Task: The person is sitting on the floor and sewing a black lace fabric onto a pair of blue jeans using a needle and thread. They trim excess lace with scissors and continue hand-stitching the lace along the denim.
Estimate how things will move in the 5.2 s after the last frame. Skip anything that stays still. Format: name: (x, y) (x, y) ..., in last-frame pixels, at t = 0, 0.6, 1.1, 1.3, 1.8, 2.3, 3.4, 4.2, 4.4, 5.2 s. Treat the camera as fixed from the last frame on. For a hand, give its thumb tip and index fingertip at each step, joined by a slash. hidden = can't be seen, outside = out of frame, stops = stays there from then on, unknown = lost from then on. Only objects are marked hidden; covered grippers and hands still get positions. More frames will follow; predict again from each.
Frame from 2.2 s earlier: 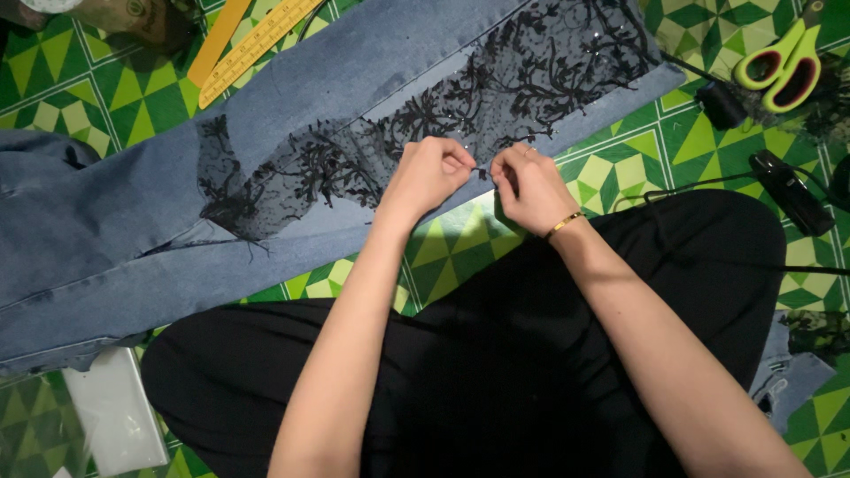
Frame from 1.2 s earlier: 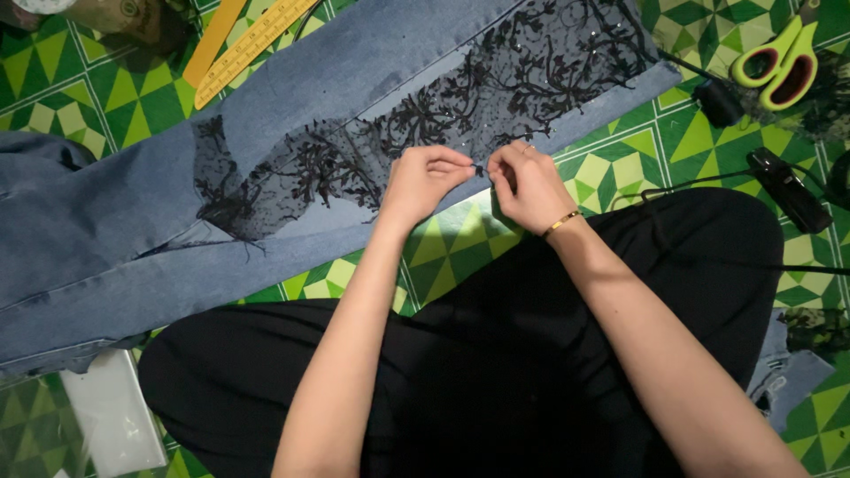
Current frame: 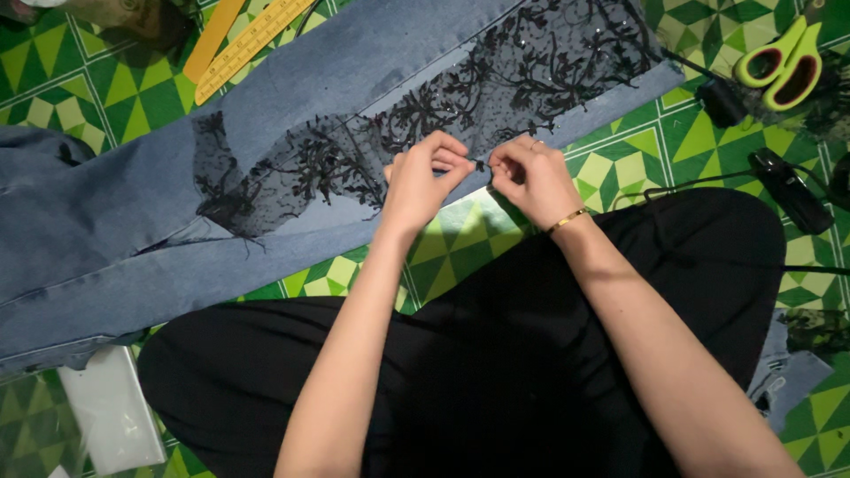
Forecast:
left hand: (469, 168)/(460, 158) (475, 169)/(461, 164) (472, 164)/(457, 158) (469, 163)/(462, 156) (468, 161)/(471, 159) (471, 169)/(469, 161) (466, 165)/(473, 160) (468, 165)/(473, 160) (465, 163)/(472, 156) (408, 190)/(411, 169)

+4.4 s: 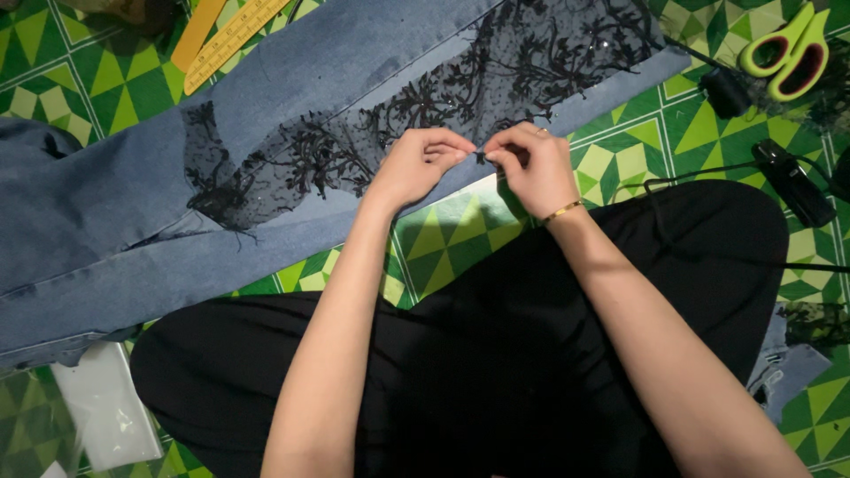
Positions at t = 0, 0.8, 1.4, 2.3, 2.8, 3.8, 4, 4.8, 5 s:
black lace fabric: (441, 101) (445, 112) (434, 123) (424, 123) (416, 137) (414, 118) (409, 118) (409, 128) (410, 127)
blue jeans: (263, 166) (267, 174) (267, 190) (267, 190) (267, 190) (259, 188) stops
left hand: (461, 156)/(469, 149) (404, 183)/(407, 162) (359, 202)/(360, 159) (322, 207)/(336, 180) (313, 173)/(287, 148) (421, 193)/(405, 187) (425, 197)/(413, 183) (426, 203)/(414, 195) (417, 194)/(416, 186)
right hand: (493, 151)/(492, 147) (495, 152)/(493, 143) (494, 153)/(499, 141) (475, 166)/(475, 152) (445, 80)/(421, 65) (450, 177)/(442, 159) (446, 180)/(436, 161) (462, 189)/(449, 181) (459, 188)/(449, 180)

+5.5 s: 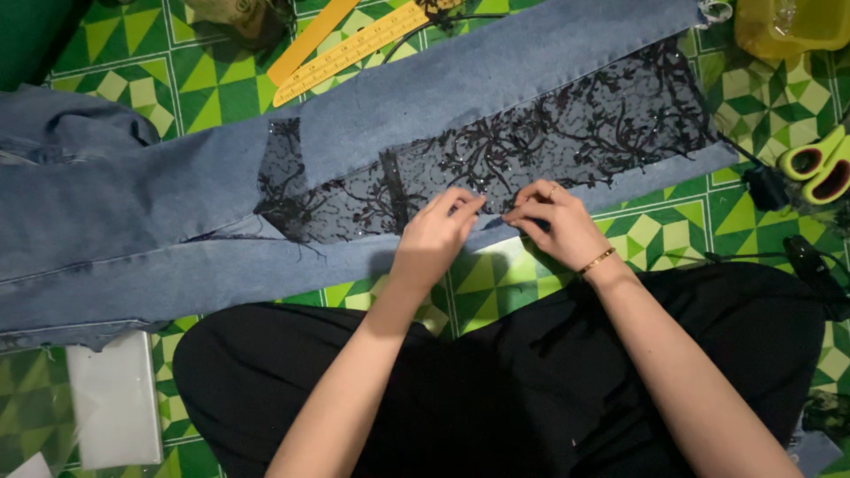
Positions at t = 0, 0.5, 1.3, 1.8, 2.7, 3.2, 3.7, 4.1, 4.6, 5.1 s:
left hand: (475, 221)/(481, 201) (494, 233)/(489, 216) (485, 226)/(475, 222) (480, 212)/(464, 213) (480, 216)/(477, 210) (479, 219)/(483, 209) (471, 231)/(486, 214) stops
right hand: (517, 226)/(510, 216) (513, 220)/(513, 212) (510, 217)/(509, 211) (504, 212)/(509, 203) (502, 216)/(502, 211) (507, 232)/(495, 218) (520, 218)/(502, 205) (498, 209)/(496, 202) (498, 212)/(502, 207) (519, 218)/(501, 205)

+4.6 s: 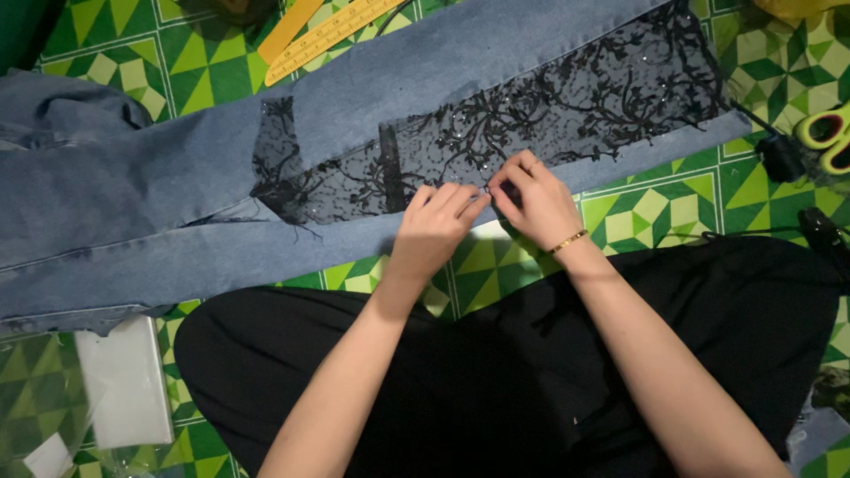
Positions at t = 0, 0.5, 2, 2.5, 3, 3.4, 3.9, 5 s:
black lace fabric: (485, 135) (485, 134) (486, 134) (488, 136) (490, 132) (490, 129) (500, 127) (477, 137)
left hand: (471, 215)/(484, 193) (470, 214)/(484, 192) (465, 216)/(485, 194) (466, 220)/(485, 193) (464, 220)/(485, 190) (467, 220)/(488, 190) (463, 221)/(462, 217) (459, 223)/(485, 195)
right hand: (495, 191)/(500, 186) (518, 197)/(498, 184) (529, 203)/(499, 196) (547, 187)/(517, 175) (582, 170)/(570, 151) (562, 165)/(568, 159) (403, 153)/(401, 139) (635, 136)/(682, 78)

